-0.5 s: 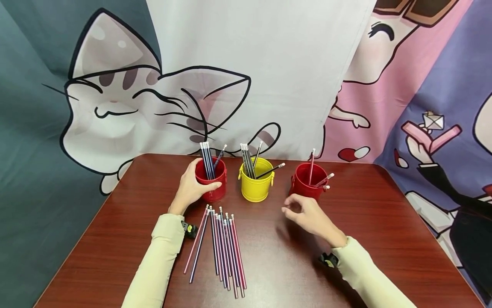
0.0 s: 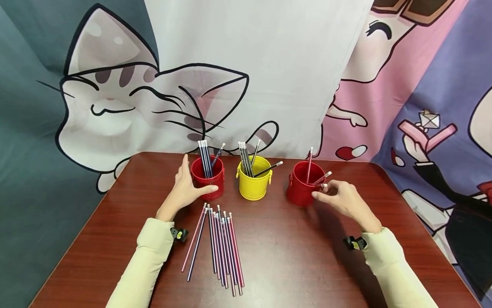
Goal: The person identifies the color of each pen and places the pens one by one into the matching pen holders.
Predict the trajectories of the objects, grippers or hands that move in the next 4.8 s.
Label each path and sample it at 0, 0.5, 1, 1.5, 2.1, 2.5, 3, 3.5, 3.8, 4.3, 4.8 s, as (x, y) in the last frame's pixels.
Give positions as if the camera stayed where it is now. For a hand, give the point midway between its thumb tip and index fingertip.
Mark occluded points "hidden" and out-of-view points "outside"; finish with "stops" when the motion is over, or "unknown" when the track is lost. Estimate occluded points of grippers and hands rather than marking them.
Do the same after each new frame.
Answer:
red striped pencil: (237, 250) (237, 250) (237, 250) (237, 247) (234, 248) (238, 236) (253, 200) (270, 166) (291, 156) (304, 147) (300, 169)
left hand: (198, 170) (205, 202) (230, 221) (227, 218) (231, 215) (238, 205) (251, 178) (271, 145) (291, 132) (309, 128) (306, 152)
right hand: (319, 195) (317, 176) (311, 176) (309, 177) stops

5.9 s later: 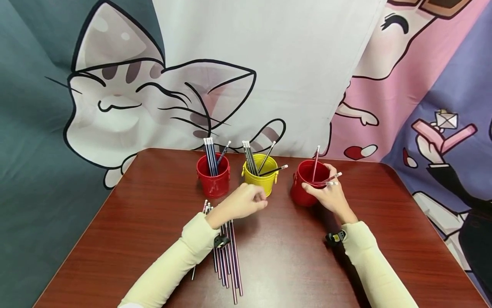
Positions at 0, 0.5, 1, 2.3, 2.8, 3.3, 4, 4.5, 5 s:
red striped pencil: hidden (234, 254) (234, 253) (239, 235) (249, 210) (265, 190) (303, 161) (314, 159) (312, 174)
left hand: (266, 204) (233, 229) (231, 234) (240, 218) (253, 203) (268, 184) (306, 152) (318, 150) (315, 169)

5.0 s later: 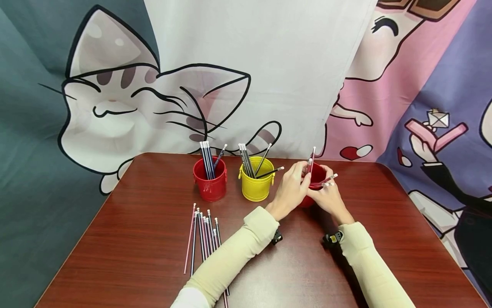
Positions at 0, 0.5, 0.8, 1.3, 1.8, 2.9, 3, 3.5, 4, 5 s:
dark blue striped pencil: (222, 255) (222, 255) (222, 255) (222, 255) (222, 255) (222, 255) (222, 255) (232, 252) (234, 246) (213, 144)
left hand: (311, 170) (302, 177) (294, 185) (247, 200) (200, 167) (209, 165) stops
right hand: (311, 177) (311, 177) (310, 177) (311, 177) (312, 178) (237, 240) (227, 244) (226, 236) (229, 229) (217, 137)

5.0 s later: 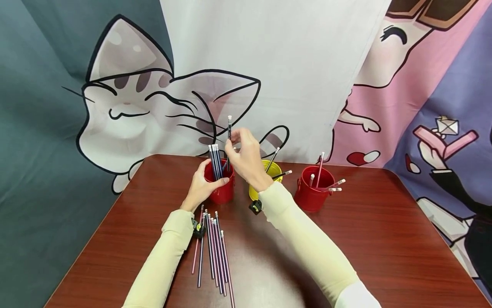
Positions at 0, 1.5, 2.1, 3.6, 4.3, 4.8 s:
pink-red striped pencil: (228, 269) (228, 269) (227, 270) (282, 255) (336, 188) (331, 162)
left hand: (219, 169) (218, 169) (218, 168) (270, 196) (308, 196) (315, 181)
right hand: (228, 140) (225, 231) (228, 247) (277, 234) (341, 178) (337, 149)

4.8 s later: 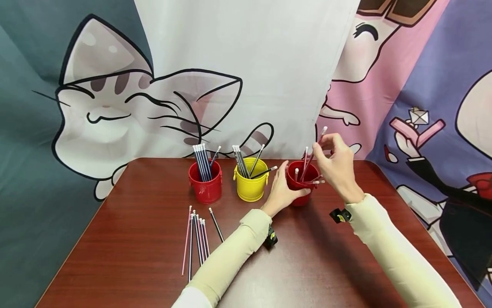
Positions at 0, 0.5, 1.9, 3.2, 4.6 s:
pink-red striped pencil: (313, 155) (305, 170) hidden hidden hidden
dark blue striped pencil: (221, 237) (221, 237) (221, 237) (221, 239) (213, 157)
left hand: (300, 175) (302, 176) (272, 195) (196, 169) (201, 170)
right hand: (318, 143) (307, 160) (264, 176) (212, 225) (216, 145)

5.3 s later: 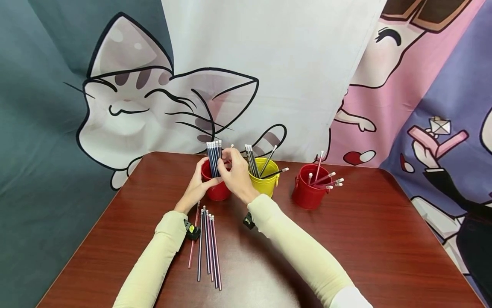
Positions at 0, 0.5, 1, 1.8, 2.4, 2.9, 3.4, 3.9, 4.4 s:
red striped pencil: (217, 252) (217, 252) (217, 252) (217, 252) (218, 252) (227, 251) (233, 254) (265, 254) (296, 253)
left hand: (213, 167) (213, 167) (212, 167) (212, 168) (212, 168) (212, 168) (210, 167) (243, 165) (290, 185)
right hand: (219, 157) (220, 167) (218, 168) (223, 184) (213, 235) (217, 235) (226, 238) (257, 234) (291, 232)

